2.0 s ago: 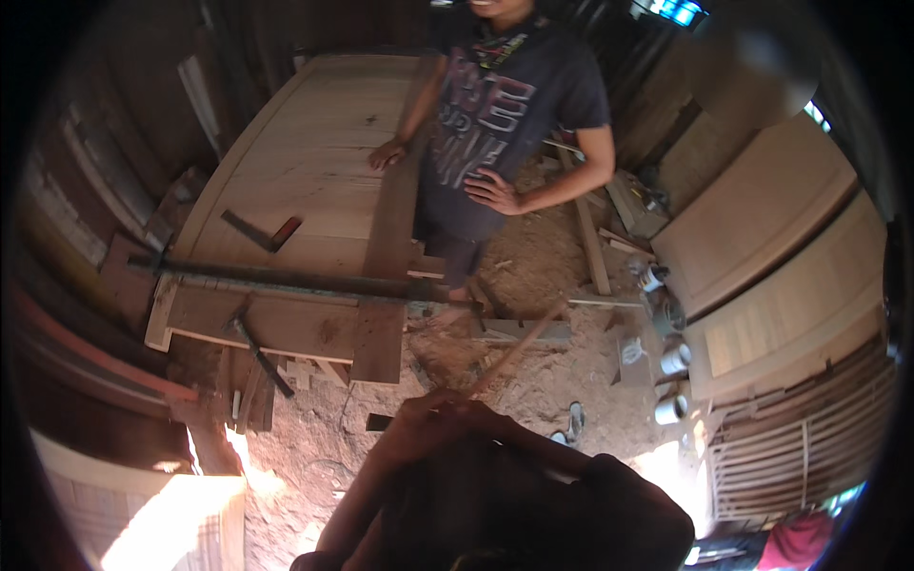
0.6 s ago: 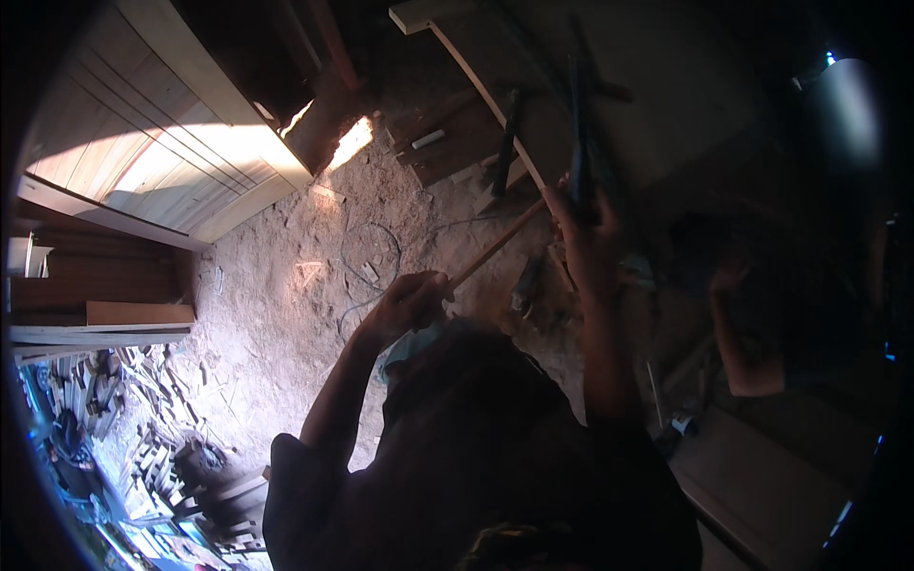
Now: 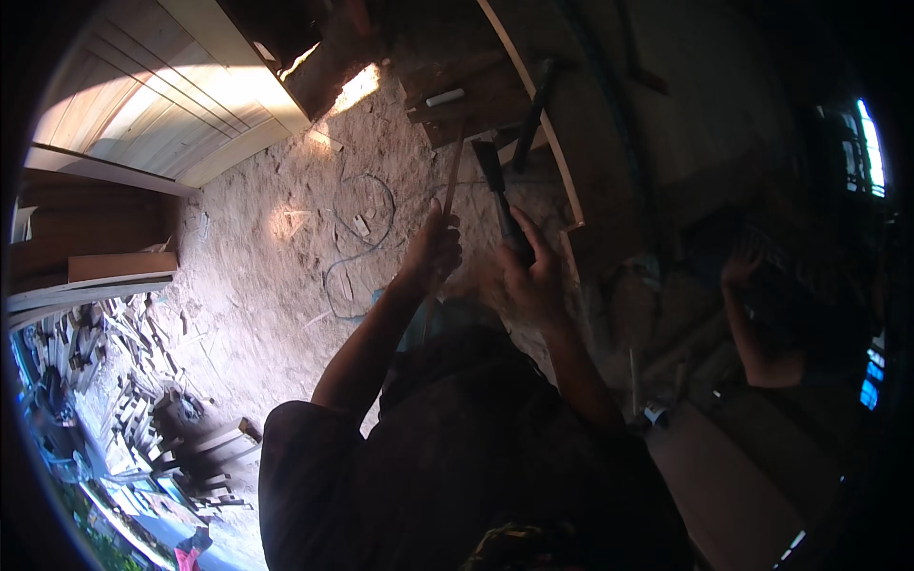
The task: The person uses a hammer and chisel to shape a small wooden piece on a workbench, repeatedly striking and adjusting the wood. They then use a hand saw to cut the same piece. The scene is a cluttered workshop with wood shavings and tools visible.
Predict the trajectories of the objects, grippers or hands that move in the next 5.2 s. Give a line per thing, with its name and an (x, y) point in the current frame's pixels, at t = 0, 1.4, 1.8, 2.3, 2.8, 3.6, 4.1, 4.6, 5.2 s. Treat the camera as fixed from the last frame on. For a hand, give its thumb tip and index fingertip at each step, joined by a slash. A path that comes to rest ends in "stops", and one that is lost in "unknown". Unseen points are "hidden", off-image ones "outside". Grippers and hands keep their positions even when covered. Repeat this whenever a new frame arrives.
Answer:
long thin wooden stick: (446, 211) (463, 226) (462, 220) (463, 227) (462, 231) (465, 216) (414, 178) (396, 201) (361, 222)
wide chisel with dark handle: (503, 204) (483, 170) (482, 171) (475, 187) (481, 171) (483, 158) (587, 192) (618, 148) (618, 148)
left hand: (437, 206)/(452, 224) (468, 206)/(471, 222) (459, 202)/(475, 223) (458, 204)/(476, 230) (461, 206)/(476, 229) (469, 212)/(467, 227) (412, 179)/(434, 182) (384, 209)/(412, 212) (354, 234)/(352, 206)
right hand: (504, 247)/(514, 209) (486, 218)/(492, 191) (481, 207)/(486, 182) (477, 215)/(486, 187) (479, 209)/(486, 184) (479, 194)/(488, 167) (578, 198)/(588, 190) (556, 163)/(579, 144) (524, 130)/(533, 132)

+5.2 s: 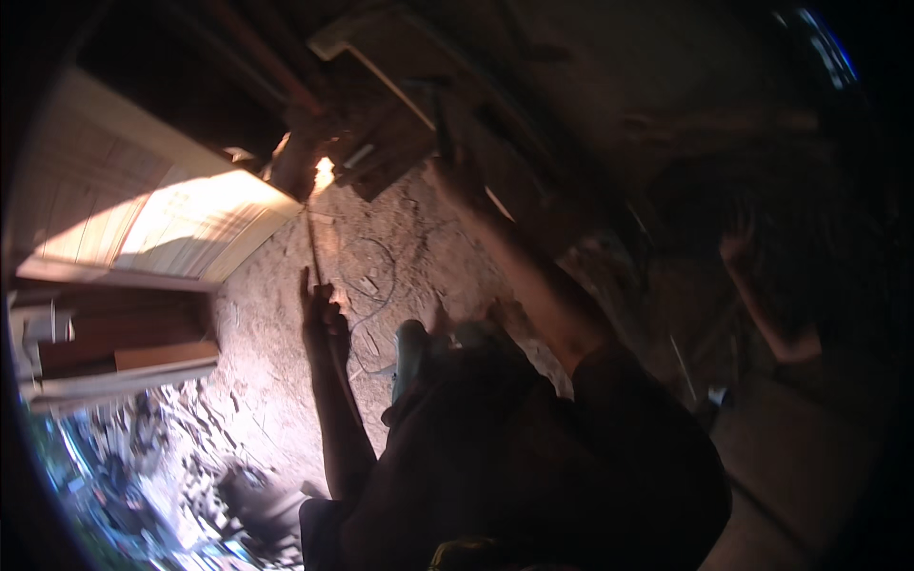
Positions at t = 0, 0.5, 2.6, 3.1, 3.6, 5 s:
long thin wooden stick: (317, 278) (373, 224) (461, 157) (584, 124) (599, 140) (604, 152)
hammer with green handle: (443, 131) (543, 307) (568, 347) (628, 330) (882, 341) (851, 253)
left hand: (311, 290)/(309, 268) (360, 217)/(377, 212) (526, 188)/(528, 177) (589, 182)/(591, 179) stops
right hand: (428, 156)/(445, 153) (532, 331)/(541, 331) (554, 365)/(559, 376) (602, 331)/(604, 332) (806, 315)/(809, 301) (815, 330)/(826, 299)

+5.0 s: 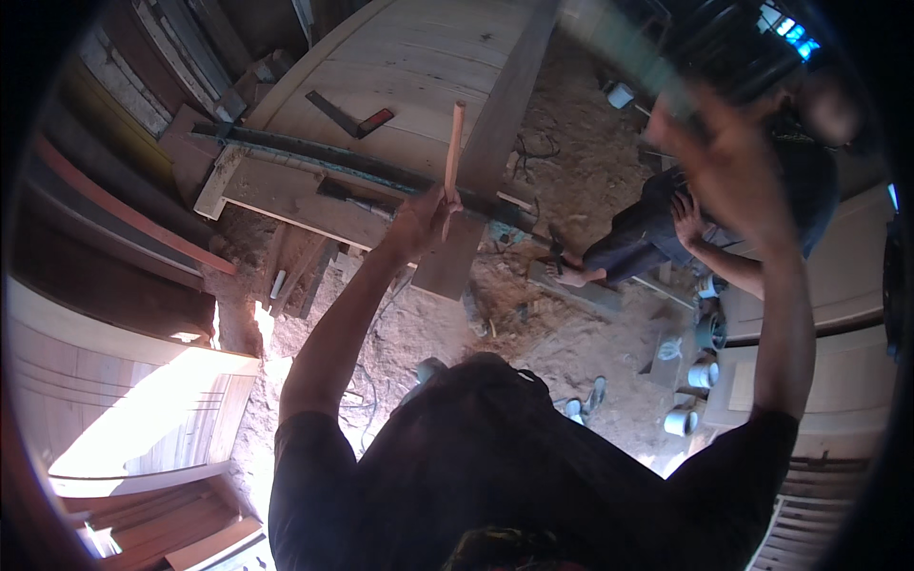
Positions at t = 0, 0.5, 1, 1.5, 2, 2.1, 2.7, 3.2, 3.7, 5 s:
hammer with green handle: (643, 69) (644, 108) (617, 197) (618, 329) (594, 325) (591, 320) (624, 201) (627, 61) (612, 168) (570, 318)
left hand: (451, 201)/(453, 199) (451, 204)/(452, 199) (448, 214)/(447, 208) (407, 260)/(414, 262) (416, 260)/(430, 249) (418, 260)/(431, 250) (414, 243)/(405, 247) (461, 194)/(459, 188) (455, 207)/(452, 196) (392, 262)/(384, 271)
right hand: (672, 147)/(667, 120) (672, 183)/(665, 168) (637, 245)/(638, 234) (605, 363)/(609, 356) (586, 359)/(590, 349) (584, 354)/(587, 342) (611, 236)/(621, 228) (628, 128)/(639, 113) (630, 224)/(634, 212) (564, 347)/(570, 341)

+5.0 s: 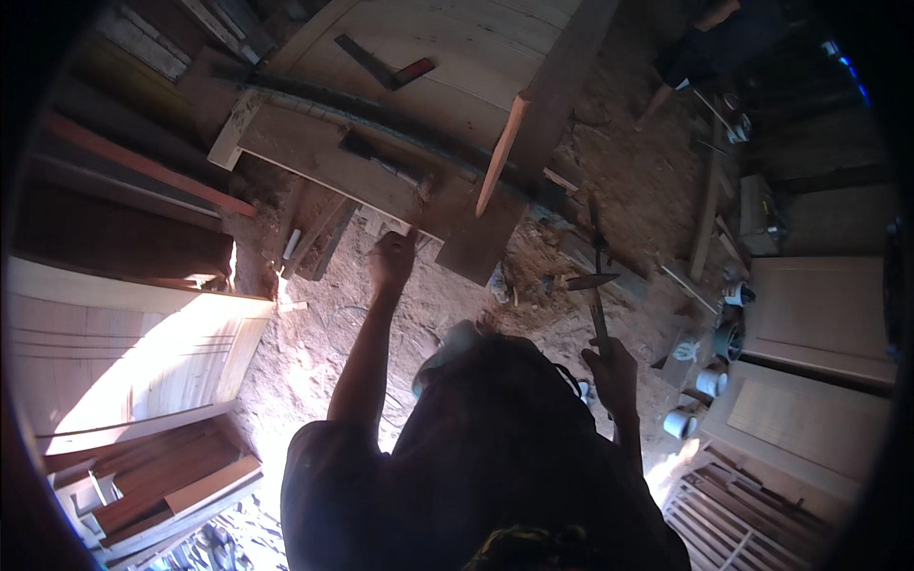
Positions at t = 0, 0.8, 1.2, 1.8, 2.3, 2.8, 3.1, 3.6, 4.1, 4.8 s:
long thin wooden stick: (500, 154) (500, 154) (500, 154) (500, 154) (500, 154) (525, 186) (543, 288) (327, 332) (422, 315) (350, 329)
wide chisel with dark handle: (387, 166) (443, 224) (525, 256) (529, 243) (515, 247) (528, 203) (551, 319) (334, 365) (488, 315) (518, 293)
hammer with green handle: (598, 321) (618, 340) (617, 356) (561, 311) (612, 338) (635, 295) (583, 184) (527, 158) (532, 166) (532, 166)
left hand: (418, 228)/(408, 236) (464, 252)/(474, 232) (548, 293)/(559, 281) (563, 255)/(561, 250) (538, 268)/(544, 257) (561, 234)/(549, 184) (567, 325)/(574, 295) (346, 341)/(321, 344) (479, 354)/(476, 336) (365, 328)/(361, 335)
right hand: (586, 351)/(594, 344) (600, 344)/(597, 355) (608, 350)/(598, 361) (598, 346)/(597, 342) (600, 348)/(597, 338) (637, 289)/(624, 300) (582, 203)/(584, 193) (532, 172)/(535, 152) (482, 274)/(458, 281) (516, 316)/(520, 286)

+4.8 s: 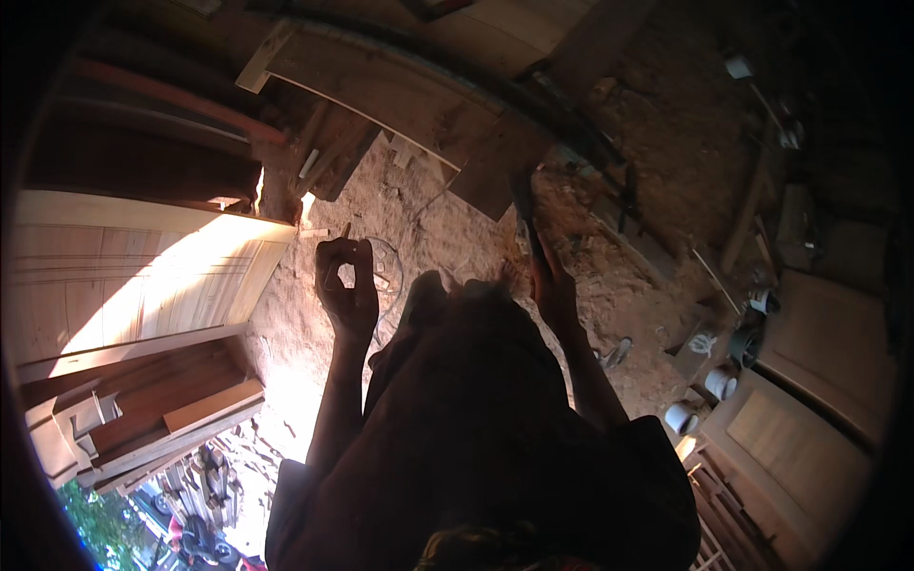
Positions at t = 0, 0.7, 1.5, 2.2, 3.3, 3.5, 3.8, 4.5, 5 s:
long thin wooden stick: (343, 243) (376, 240) (391, 267) (393, 293) (390, 273) (413, 267) (421, 277) (381, 308) (375, 250)
wide chisel with dark handle: (533, 236) (517, 222) (513, 230) (507, 197) (445, 195) (455, 186) (455, 166) (525, 115) (459, 148)
left hand: (362, 245)/(356, 252) (356, 240)/(378, 241) (353, 262)/(383, 266) (338, 297)/(370, 293) (343, 289)/(362, 292) (382, 291)/(375, 286) (401, 301)/(406, 298) (358, 278)/(376, 284) (383, 262)/(403, 259)
right hand: (529, 261)/(537, 230) (520, 238)/(522, 211) (514, 241)/(509, 215) (512, 212)/(509, 192) (469, 239)/(481, 215) (478, 229)/(490, 206) (472, 217)/(485, 198) (534, 171)/(543, 158) (485, 177)/(478, 137)

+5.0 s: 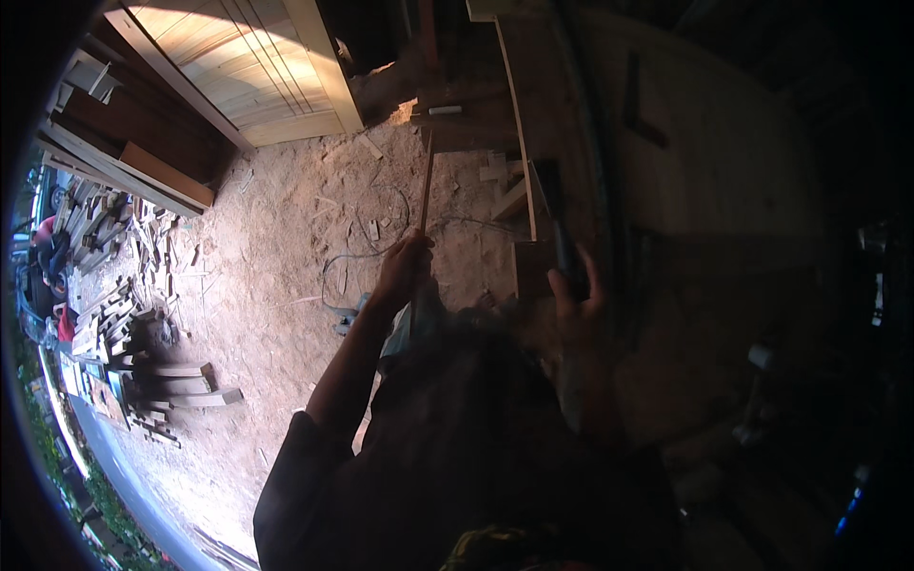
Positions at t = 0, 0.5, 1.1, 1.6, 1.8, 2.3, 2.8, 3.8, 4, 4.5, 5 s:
long thin wooden stick: (423, 221) (451, 210) (443, 224) (450, 213) stops
wide chisel with dark handle: (561, 231) (483, 214) (457, 224) (459, 190) (454, 216) (461, 168) (455, 199) (462, 164) (456, 206) (455, 195) (463, 172)
left hand: (415, 233)/(430, 246) (447, 209)/(460, 224) (443, 205)/(455, 219) (444, 208)/(457, 224) (444, 210)/(457, 226) (441, 210)/(454, 227) (441, 205)/(452, 225) (439, 216)/(445, 237) stops
right hand: (556, 267)/(578, 238) (482, 246)/(492, 222) (454, 245)/(466, 222) (455, 227)/(468, 213) (452, 214)/(465, 197) (455, 190)/(468, 175) (451, 225)/(464, 208) (454, 200)/(470, 186) (452, 213)/(467, 198) (450, 223)/(464, 204) (454, 211)/(468, 196)

